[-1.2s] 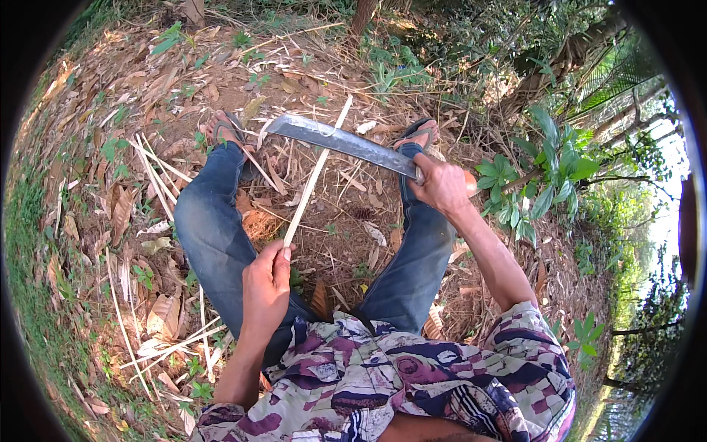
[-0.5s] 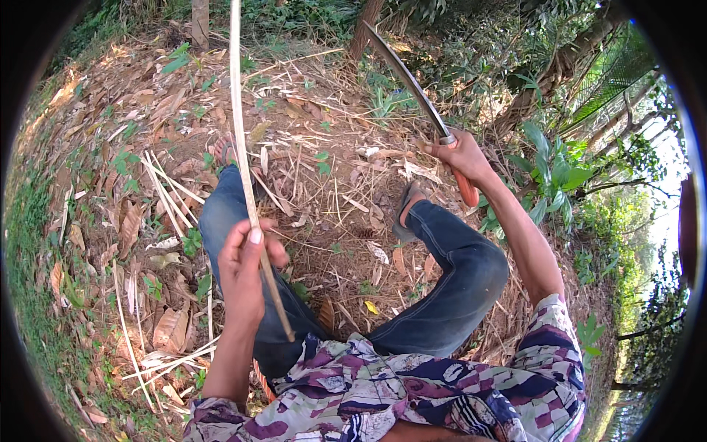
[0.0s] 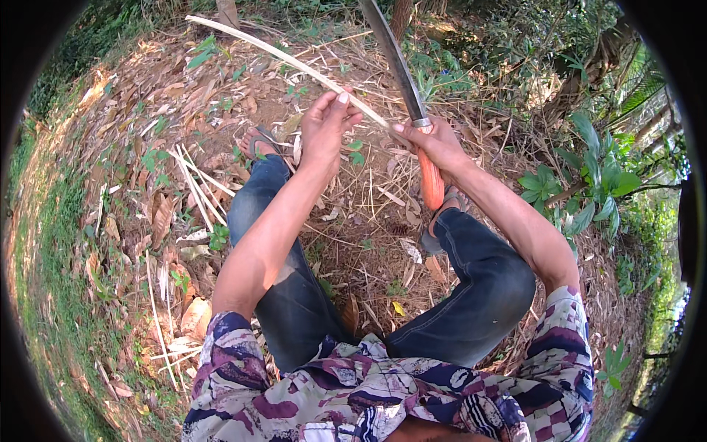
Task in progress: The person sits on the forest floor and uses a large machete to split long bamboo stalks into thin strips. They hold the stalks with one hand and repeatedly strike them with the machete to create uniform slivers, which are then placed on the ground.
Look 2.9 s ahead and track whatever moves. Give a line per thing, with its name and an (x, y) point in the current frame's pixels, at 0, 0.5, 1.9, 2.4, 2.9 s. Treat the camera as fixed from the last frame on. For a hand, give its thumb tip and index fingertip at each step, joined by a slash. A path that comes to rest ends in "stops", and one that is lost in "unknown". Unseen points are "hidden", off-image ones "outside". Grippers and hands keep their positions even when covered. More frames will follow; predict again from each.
machete with orange handle: (407, 86) (426, 97) (403, 109) (468, 78) (477, 93)
long pale bamboo strip: (304, 69) (334, 109) (392, 70) (409, 99) (406, 89)
left hand: (345, 96)/(351, 90) (316, 97)/(320, 65) (359, 123)/(366, 130) (357, 149)/(363, 158) (349, 140)/(352, 156)
right hand: (395, 129)/(402, 131) (422, 138)/(433, 142) (445, 133)/(445, 122) (489, 117)/(488, 109) (483, 123)/(487, 119)

